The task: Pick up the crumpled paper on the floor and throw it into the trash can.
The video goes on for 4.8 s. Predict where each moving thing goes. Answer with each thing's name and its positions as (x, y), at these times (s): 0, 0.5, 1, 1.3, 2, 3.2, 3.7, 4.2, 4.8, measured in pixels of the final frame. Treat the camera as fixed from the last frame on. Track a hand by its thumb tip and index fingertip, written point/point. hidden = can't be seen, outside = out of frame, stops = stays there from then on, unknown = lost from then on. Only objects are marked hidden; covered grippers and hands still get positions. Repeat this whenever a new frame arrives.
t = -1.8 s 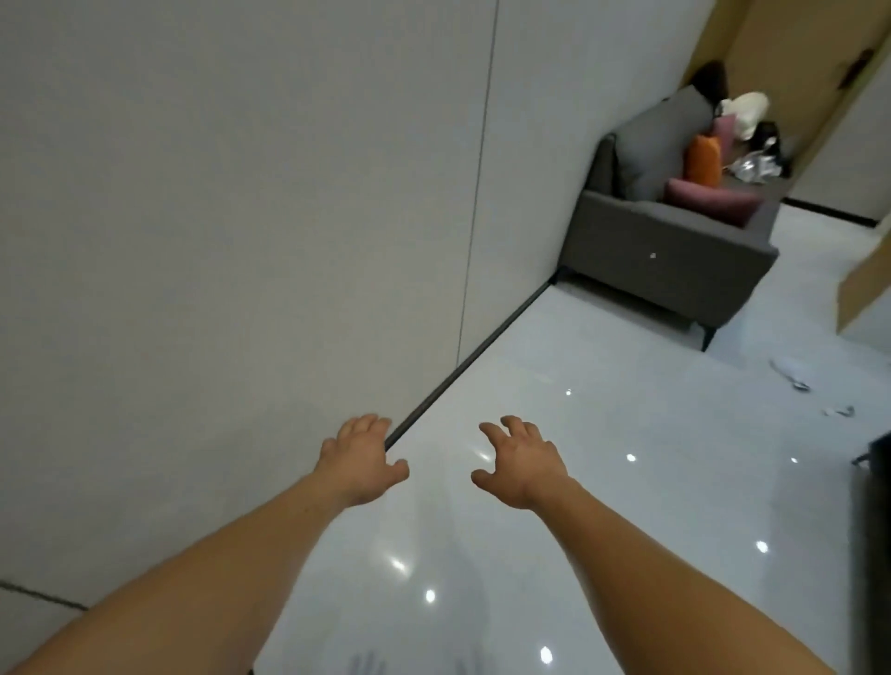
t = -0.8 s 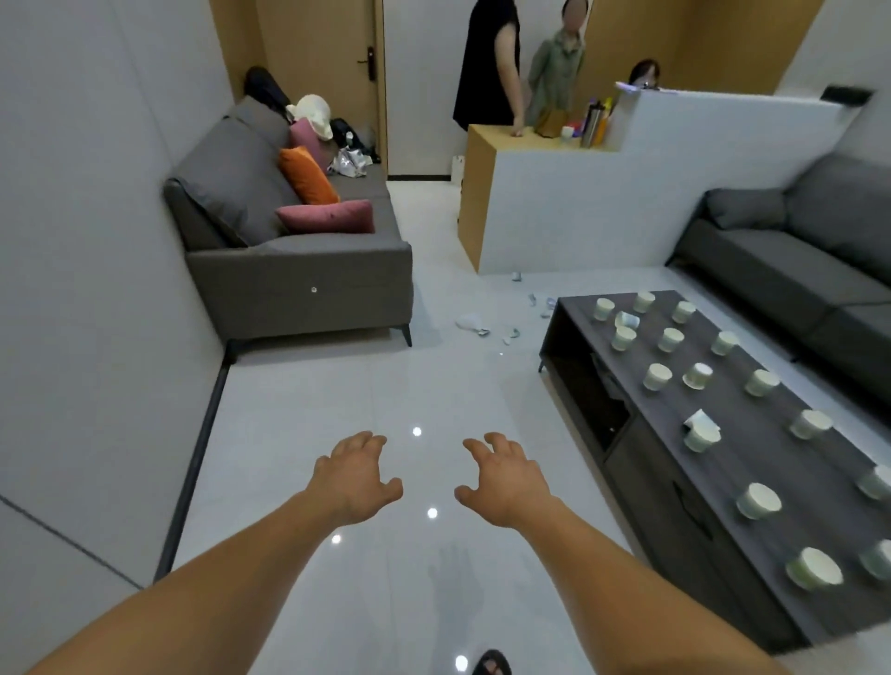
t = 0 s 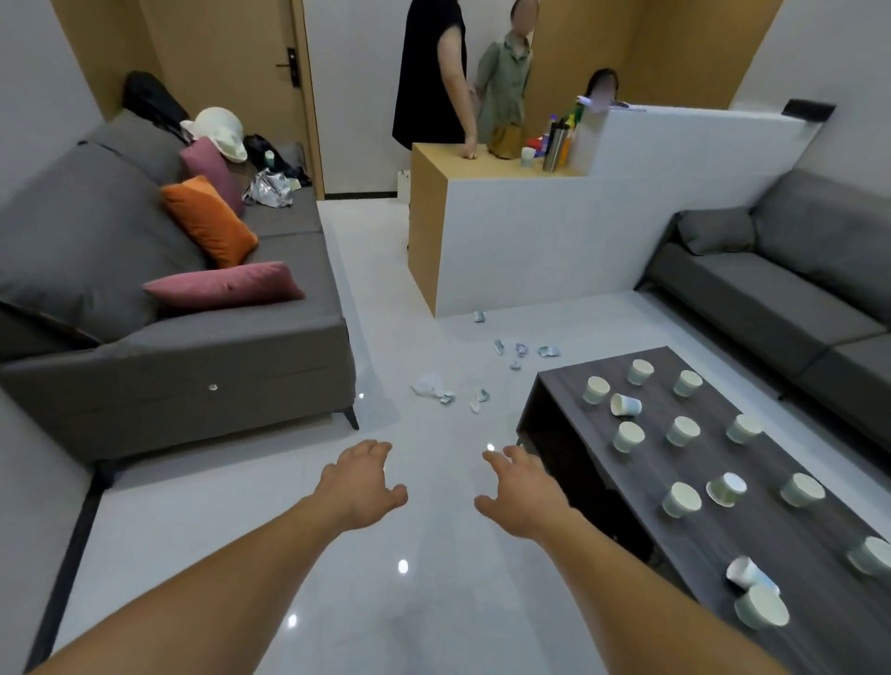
large crumpled white tissue: (426, 387) (426, 387) (426, 387) (426, 387) (426, 387) (430, 396) (422, 409) (419, 370) (415, 320)
crushed blue-white paper cup: (445, 398) (445, 398) (445, 398) (445, 398) (445, 398) (445, 398) (444, 406) (441, 364) (435, 298)
left hand: (405, 484)/(385, 439) (450, 350)/(437, 326) (470, 294)/(457, 281) (456, 289)/(444, 282) (426, 375)/(415, 372) (431, 389)/(430, 386) (424, 404)/(421, 399) (417, 361)/(415, 358) (418, 307)/(413, 305)
right hand: (478, 494)/(488, 448) (493, 363)/(501, 341) (502, 307)/(503, 294) (485, 301)/(487, 290) (442, 383)/(435, 369) (442, 374)/(438, 378) (447, 407)/(443, 400) (443, 364)/(438, 360) (437, 298)/(429, 297)

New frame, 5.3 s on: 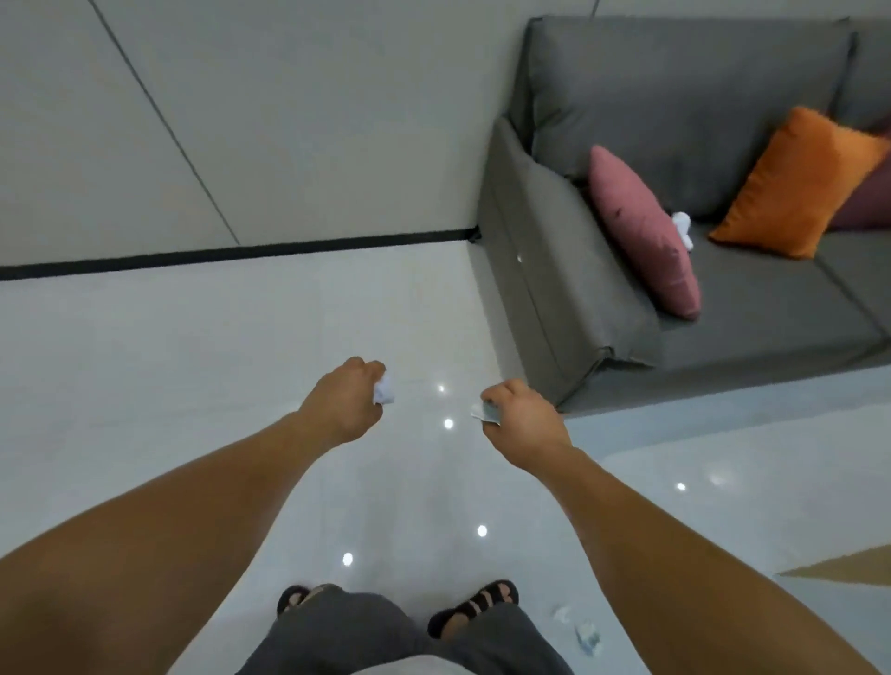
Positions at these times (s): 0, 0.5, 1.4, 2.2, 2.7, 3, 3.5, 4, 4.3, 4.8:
large crumpled white tissue: (383, 391) outside outside outside outside outside outside outside outside outside
crushed blue-white paper cup: (487, 412) (69, 357) outside outside outside outside outside hidden hidden hidden
left hand: (375, 401)/(376, 396) outside outside outside outside outside outside outside outside outside
right hand: (486, 417)/(484, 394) (63, 363)/(53, 342) outside outside outside outside outside outside outside outside

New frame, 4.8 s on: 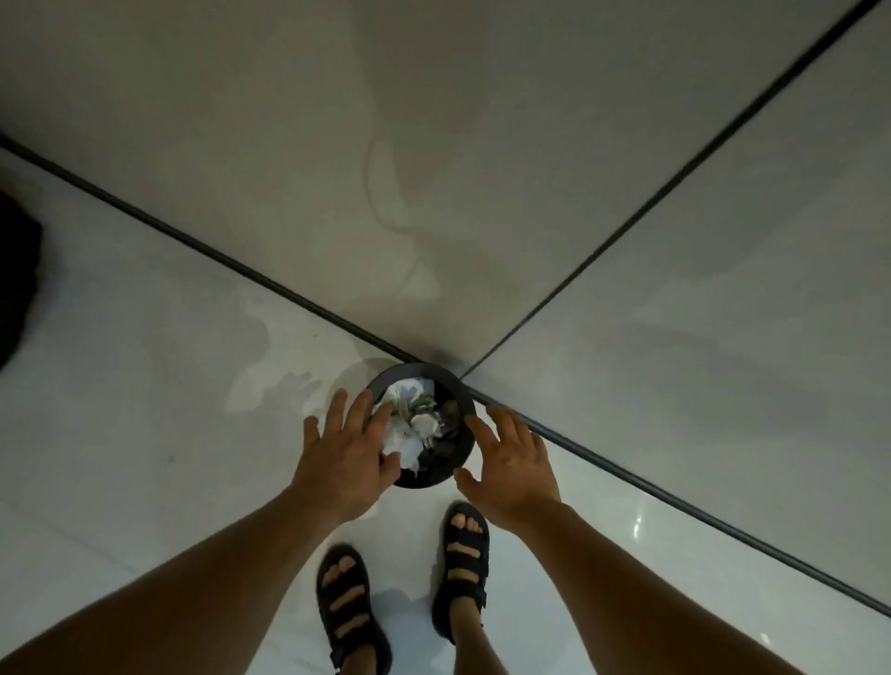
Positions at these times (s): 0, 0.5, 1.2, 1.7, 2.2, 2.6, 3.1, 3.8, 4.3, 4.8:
left hand: (398, 450)/(386, 396) outside/(777, 577) unknown
right hand: (453, 463)/(470, 408) outside unknown

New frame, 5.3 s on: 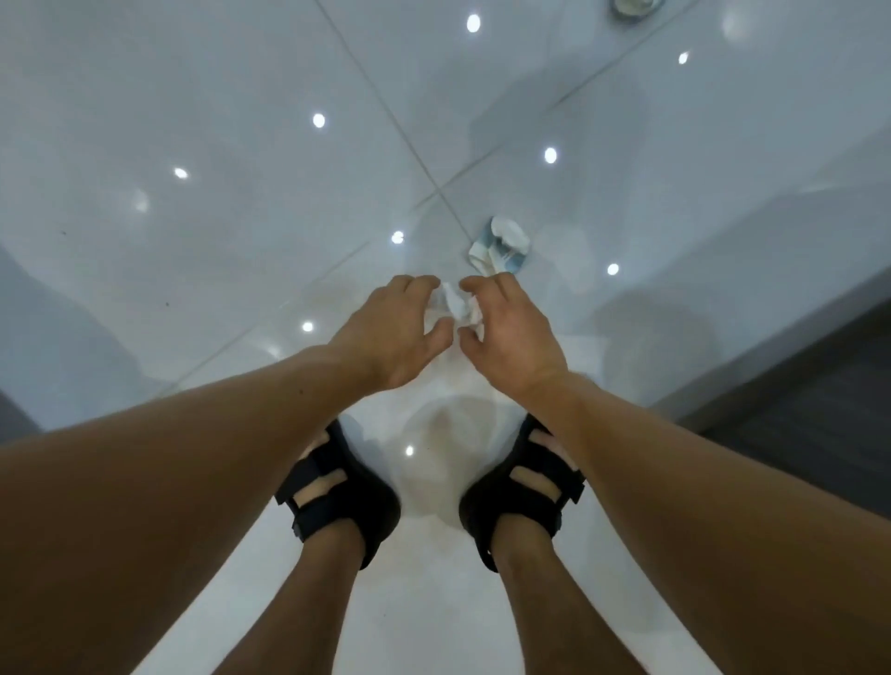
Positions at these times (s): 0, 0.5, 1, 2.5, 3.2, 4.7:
small white paper scrap: (454, 303) (387, 268) (370, 281) hidden hidden hidden
left hand: (453, 315)/(437, 271) (386, 264)/(398, 248) (369, 278)/(381, 264) unknown
right hand: (464, 325)/(463, 285) (474, 290)/(481, 208) (498, 284)/(480, 248) unknown

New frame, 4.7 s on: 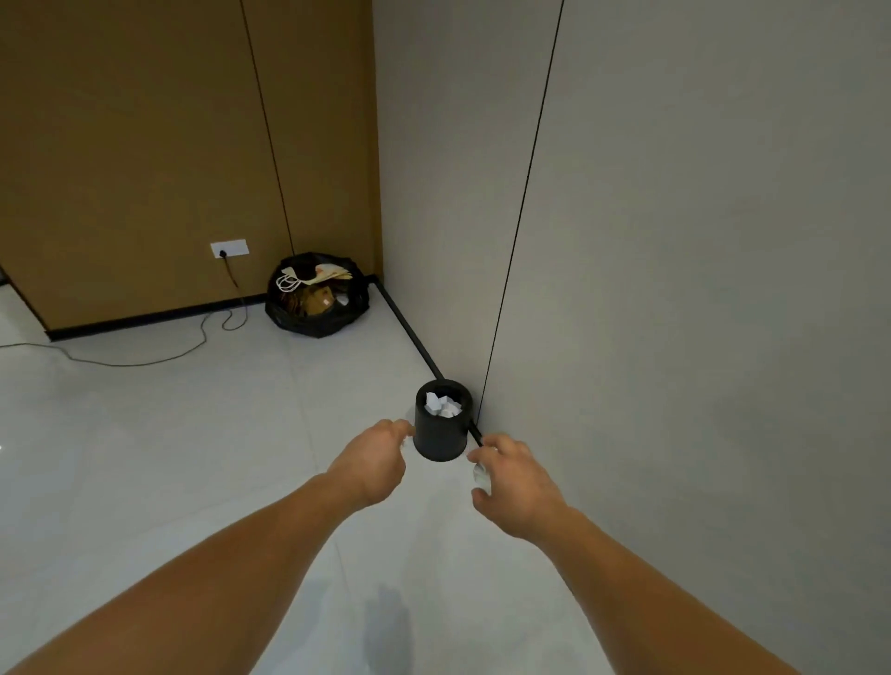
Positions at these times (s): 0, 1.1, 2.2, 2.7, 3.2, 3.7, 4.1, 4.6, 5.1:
crumpled blue-white paper cup: (482, 476) (470, 349) hidden hidden hidden hidden hidden hidden hidden
left hand: (387, 446)/(410, 420) (437, 353)/(442, 347) (444, 401)/(442, 388) (421, 344)/(412, 336) (378, 330)/(351, 324) (334, 502)/(276, 546) outside unknown
right hand: (474, 483)/(468, 447) (464, 351)/(462, 342) (450, 403)/(451, 385) (436, 360)/(435, 339) (395, 335)/(379, 314) (341, 455)/(283, 444) outside unknown

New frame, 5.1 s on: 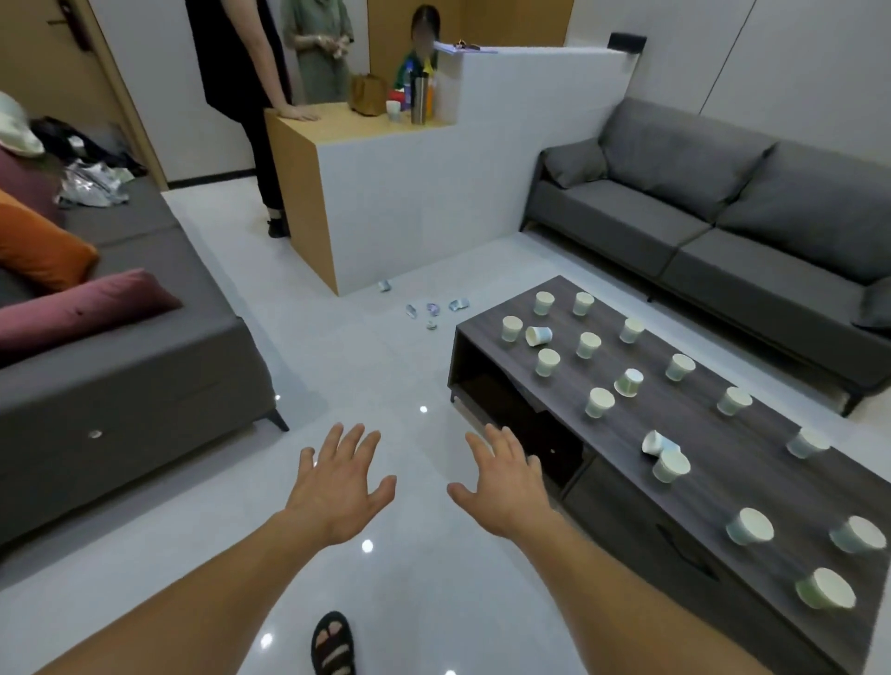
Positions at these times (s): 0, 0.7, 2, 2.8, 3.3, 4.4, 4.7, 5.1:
balled-up blue paper cup: (432, 326) (432, 326) (432, 326) (432, 326) (412, 312) (405, 268) (424, 217) (451, 178)
flattened blue paper cup: (411, 310) (411, 310) (411, 310) (411, 310) (411, 310) (429, 276) (455, 231) (472, 184)
left hand: (391, 469)/(373, 425) (373, 272)/(364, 255) (407, 198)/(402, 196) (411, 312)/(406, 311) (416, 306)/(415, 307) (405, 263)/(407, 262) (425, 212)/(426, 214) (449, 171)/(455, 170)
right hand: (450, 477)/(472, 425) (409, 295)/(427, 274) (426, 214)/(436, 211) (429, 327)/(432, 320) (411, 313)/(412, 305) (427, 281)/(426, 277) (454, 235)/(452, 231) (468, 189)/(469, 185)

